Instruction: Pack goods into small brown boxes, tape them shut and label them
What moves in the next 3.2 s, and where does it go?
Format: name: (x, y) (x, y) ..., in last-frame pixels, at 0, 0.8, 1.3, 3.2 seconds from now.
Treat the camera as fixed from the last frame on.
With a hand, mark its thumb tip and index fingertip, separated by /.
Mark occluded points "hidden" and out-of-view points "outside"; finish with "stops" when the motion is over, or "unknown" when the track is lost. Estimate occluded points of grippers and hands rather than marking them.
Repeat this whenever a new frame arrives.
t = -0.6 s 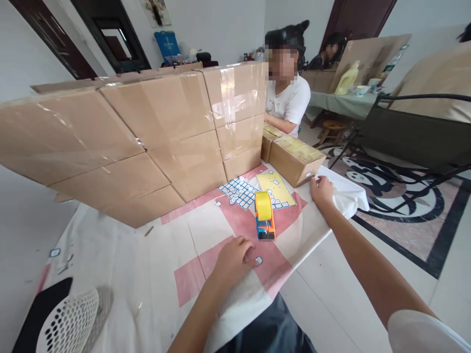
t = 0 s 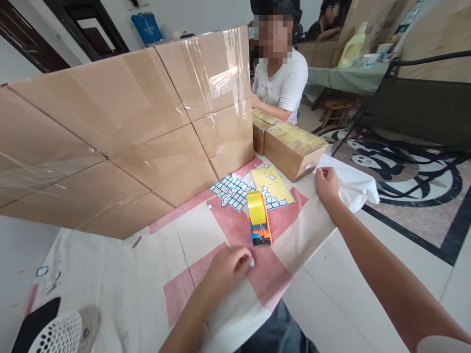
small brown cardboard box: hidden hidden (20, 214) outside
small blue-edged white label: (251, 262) (220, 186) hidden hidden
left hand: (246, 260)/(251, 263) (224, 193)/(227, 196) (42, 246)/(56, 241) outside
right hand: (318, 170)/(319, 171) (319, 171)/(321, 173) (188, 218)/(191, 221) (54, 223)/(67, 210)

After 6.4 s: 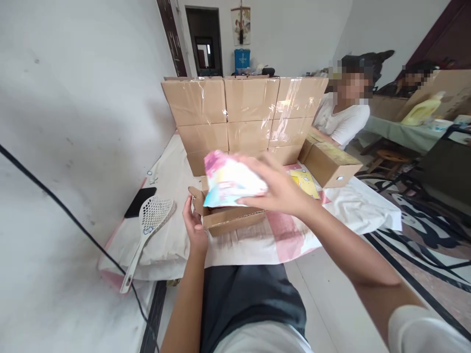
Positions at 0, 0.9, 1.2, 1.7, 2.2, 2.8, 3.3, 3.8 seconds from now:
orange and blue tape dispenser with yellow tape: (290, 193) (290, 193) (290, 193) (290, 193) (290, 193) (289, 197) (285, 199) (290, 242)
small brown cardboard box: (230, 214) (232, 202) (233, 201) (233, 202) (234, 198) (236, 200) (238, 202) (234, 205)
left hand: (199, 228)/(189, 198) (209, 218)/(202, 193) (203, 193)/(191, 181) (204, 195)/(197, 179) (239, 207)/(238, 195) (238, 208)/(235, 195) (237, 207)/(237, 189) (290, 235)/(286, 206)

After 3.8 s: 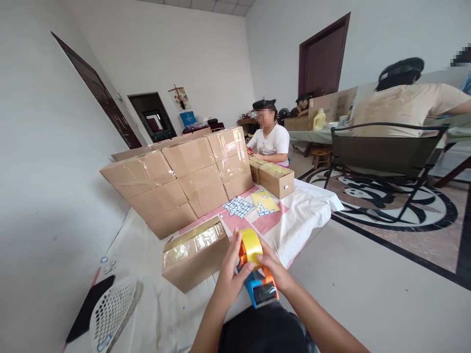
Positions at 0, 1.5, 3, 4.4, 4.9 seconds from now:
orange and blue tape dispenser with yellow tape: (255, 265) (266, 254) (271, 260) (285, 242) (252, 221)
strip of clear tape: hidden hidden hidden (204, 310) (165, 291)
left hand: (250, 259)/(240, 232) (266, 283)/(272, 290) (269, 290)/(269, 298) (203, 302)/(205, 314) (156, 293)/(147, 282)
right hand: (255, 252)/(244, 240) (275, 236)/(275, 246) (279, 241)/(271, 247) (293, 225)/(285, 228) (253, 214)/(255, 212)

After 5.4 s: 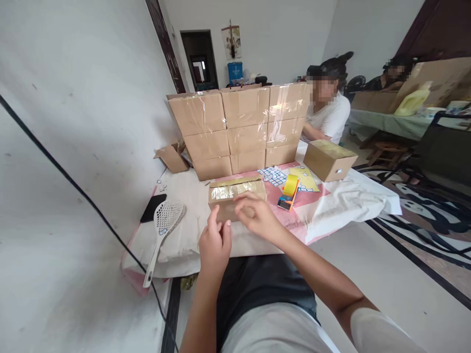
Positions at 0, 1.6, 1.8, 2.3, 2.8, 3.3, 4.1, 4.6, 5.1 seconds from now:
small brown cardboard box: (236, 197) (232, 198) (232, 197) (233, 198) (234, 199) (230, 202) stops
small blue-edged white label: hidden hidden hidden hidden (307, 171) (267, 210) (253, 217) stops
left hand: (227, 224)/(218, 209) (257, 201)/(257, 192) (258, 202)/(257, 192) (258, 201)/(258, 191) (257, 201)/(258, 191) (233, 205)/(236, 208) stops
right hand: (237, 210)/(236, 215) (316, 179)/(312, 177) (308, 177)/(304, 174) (305, 175)/(304, 176) (305, 170)/(305, 173) (269, 209)/(271, 211) (252, 217)/(254, 218) stops

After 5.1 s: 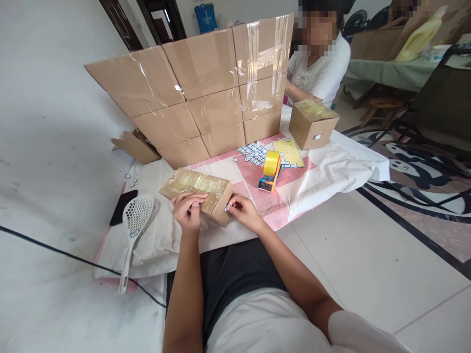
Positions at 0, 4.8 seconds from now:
small brown cardboard box: (136, 146) (126, 130)
left hand: (197, 201)/(204, 203) (137, 139)/(140, 132)

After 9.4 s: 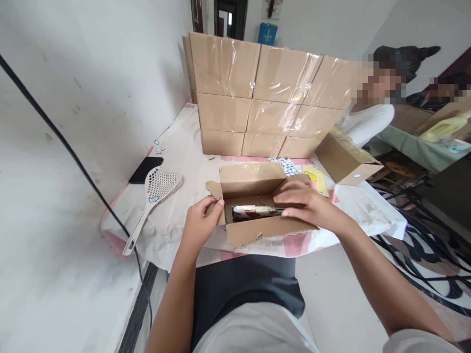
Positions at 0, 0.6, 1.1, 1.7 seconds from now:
small brown cardboard box: (261, 205) (259, 198) (258, 201) (253, 196)
left hand: (221, 202)/(219, 210) (243, 239)/(227, 186) (229, 189)/(217, 173) (228, 188)/(216, 171)
right hand: (283, 204)/(278, 200) (311, 194)/(280, 196) (303, 191)/(289, 180) (286, 188)/(297, 164)

